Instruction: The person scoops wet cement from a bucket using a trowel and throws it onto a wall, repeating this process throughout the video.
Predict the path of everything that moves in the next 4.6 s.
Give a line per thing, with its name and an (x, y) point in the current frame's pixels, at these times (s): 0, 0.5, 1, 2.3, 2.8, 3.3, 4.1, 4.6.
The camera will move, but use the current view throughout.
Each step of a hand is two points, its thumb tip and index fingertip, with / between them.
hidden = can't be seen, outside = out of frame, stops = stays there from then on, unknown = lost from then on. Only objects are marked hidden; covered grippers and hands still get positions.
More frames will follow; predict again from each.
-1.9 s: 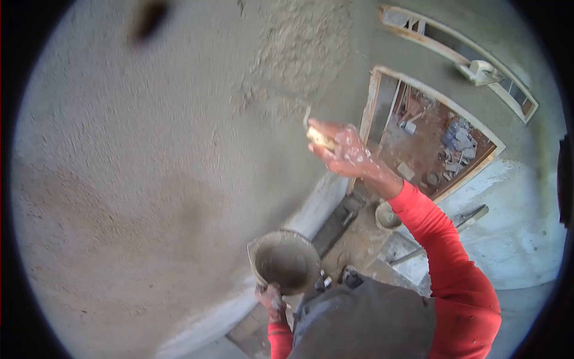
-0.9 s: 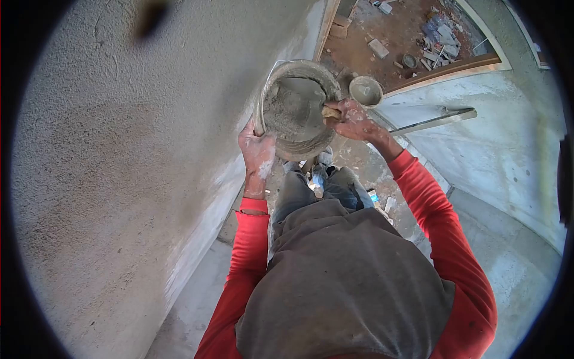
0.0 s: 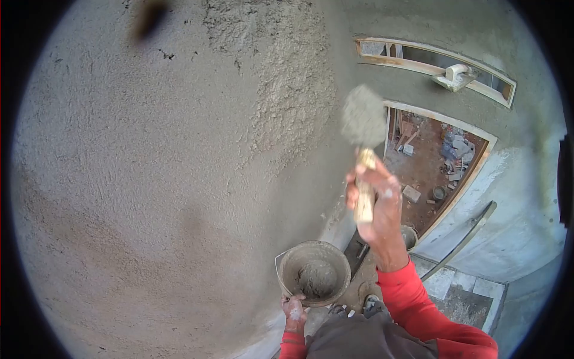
wooden-handled trowel: (364, 149) (317, 23) (329, 285) outside (270, 139) (306, 23) (371, 259) (376, 248)
cement bucket with wire handle: (314, 274) (292, 296) (327, 275) (303, 290) (301, 298) (315, 300) (362, 264) (360, 254)
left hand: (302, 297)/(294, 288) (286, 316)/(277, 310) (308, 292)/(302, 282) (294, 311)/(287, 305) (297, 320)/(287, 313) (309, 321)/(302, 312) (345, 278)/(344, 265) (343, 268)/(342, 253)
right hand: (367, 170)/(356, 156) (302, 60)/(311, 56) (340, 290)/(338, 284) outside (275, 149)/(276, 124) (313, 49)/(307, 42) (387, 272)/(381, 263) (380, 258)/(378, 251)

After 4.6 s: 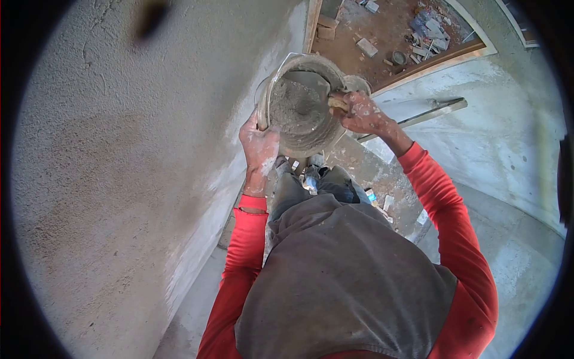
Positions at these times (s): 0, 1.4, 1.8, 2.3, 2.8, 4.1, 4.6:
wooden-handled trowel: (325, 99) hidden (261, 152) (307, 129) outside (321, 99) (333, 87)
cement bucket with wire handle: (301, 106) (217, 178) (234, 163) (293, 107) (270, 100) (304, 88) (322, 82)
left hand: (275, 126)/(274, 103) (218, 209)/(207, 200) (230, 191)/(221, 181) (267, 137)/(261, 114) (254, 137)/(240, 125) (274, 109)/(274, 90) (289, 98)/(287, 75)

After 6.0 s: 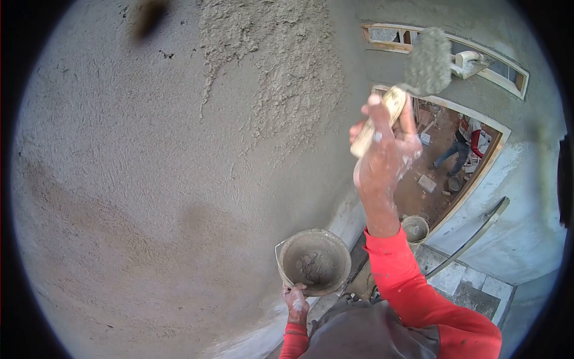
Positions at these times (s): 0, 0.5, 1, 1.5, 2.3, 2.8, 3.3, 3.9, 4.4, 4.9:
wooden-handled trowel: (405, 88) (239, 229) (245, 145) (168, 52) (360, 251) (371, 240) (376, 227) (342, 227) outside (214, 197)
cement bucket with wire handle: (313, 262) (284, 306) (271, 340) (276, 309) (326, 252) (360, 231) (359, 223) (337, 223) (293, 275) (297, 285)
left hand: (302, 288)/(296, 278) (284, 328)/(276, 323) (277, 352)/(272, 349) (279, 330)/(271, 324) (311, 269)/(309, 258) (339, 240)/(342, 225) (339, 239)/(339, 217) (322, 248)/(313, 234) (286, 298)/(277, 291) (290, 304)/(282, 298)
right hand: (373, 101)/(387, 94) (246, 243)/(249, 221) (214, 149)/(225, 150) (166, 32)/(162, 35) (369, 252)/(361, 241) (382, 248)/(382, 242) (380, 228)/(381, 236) (358, 229)/(344, 232) outside (229, 235)/(225, 206)

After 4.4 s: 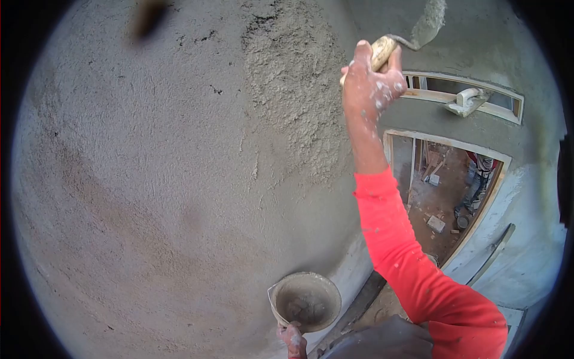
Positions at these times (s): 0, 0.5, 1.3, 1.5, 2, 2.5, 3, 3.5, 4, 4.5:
wooden-handled trowel: (405, 42) (251, 218) (381, 263) (385, 262) (396, 238) (382, 266) (403, 125) (319, 17) (363, 279) (405, 245)
cement bucket with wire handle: (306, 302) (308, 313) (373, 248) (378, 246) (380, 239) (382, 248) (337, 272) (310, 301) (351, 281) (396, 226)
left hand: (297, 324)/(289, 317) (300, 331)/(293, 325) (352, 262)/(354, 246) (356, 257)/(357, 241) (364, 256)/(359, 237) (363, 267)/(359, 254) (327, 296)/(317, 287) (305, 326)/(297, 319) (340, 298)/(336, 294) (374, 238)/(375, 222)
right hand: (361, 46)/(376, 46) (259, 251)/(260, 226) (393, 273)/(392, 261) (395, 269)/(395, 258) (399, 244)/(402, 243) (396, 264)/(386, 270) (411, 141)/(395, 138) (307, 40)/(313, 37) (374, 289)/(371, 281) (415, 254)/(413, 244)

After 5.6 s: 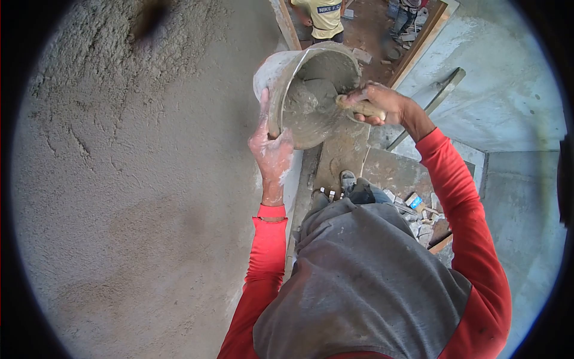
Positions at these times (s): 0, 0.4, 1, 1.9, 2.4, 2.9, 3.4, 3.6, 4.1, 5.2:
wooden-handled trowel: (336, 100) (297, 139) hidden (296, 145) (326, 88) (295, 142) outside hidden (300, 139) (361, 57)
cement bucket with wire handle: (307, 95) (290, 111) (247, 200) (289, 127) (306, 100) (291, 119) (251, 176) (249, 202) (252, 204) (313, 67)
left hand: (286, 128)/(269, 95) (272, 148)/(261, 132) (251, 227)/(243, 221) (269, 155)/(264, 143) (278, 122)/(273, 100) (272, 151)/(264, 132) (251, 205)/(238, 195) (254, 224)/(242, 218) (255, 226)/(248, 221) (303, 80)/(296, 79)
right hand: (348, 98)/(342, 108) (318, 133)/(306, 142) unknown

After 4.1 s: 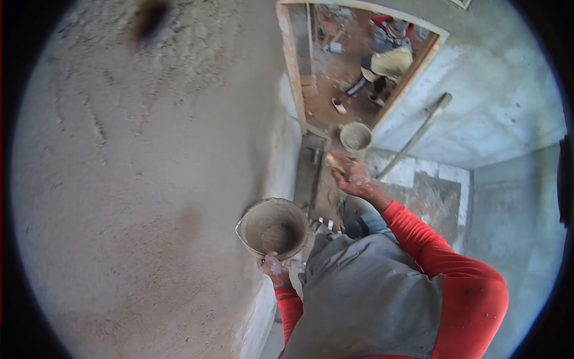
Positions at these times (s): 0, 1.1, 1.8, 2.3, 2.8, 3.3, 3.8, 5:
wooden-handled trowel: (330, 160) (358, 88) (351, 76) (344, 86) (348, 128) (347, 163) (343, 165) (346, 175)
cement bucket with wire handle: (274, 230) (317, 98) (333, 89) (330, 95) hidden hidden hidden hidden
bucket full of cement: hidden (336, 76) (336, 76) (336, 87) (332, 145) (334, 166) stops
left hand: (273, 254)/(264, 249) (308, 111)/(299, 109) (331, 99)/(324, 103) (319, 207)/(313, 213) (308, 271)/(303, 281) (320, 246)/(321, 255) (323, 235)/(316, 241) (323, 228)/(317, 236)
right hand: (338, 172)/(337, 154) (352, 89)/(351, 92) (347, 72)/(348, 71) (342, 78)/(342, 79) (342, 131)/(341, 134) (339, 166)/(339, 168) (341, 174)/(342, 173) (347, 183)/(348, 182)

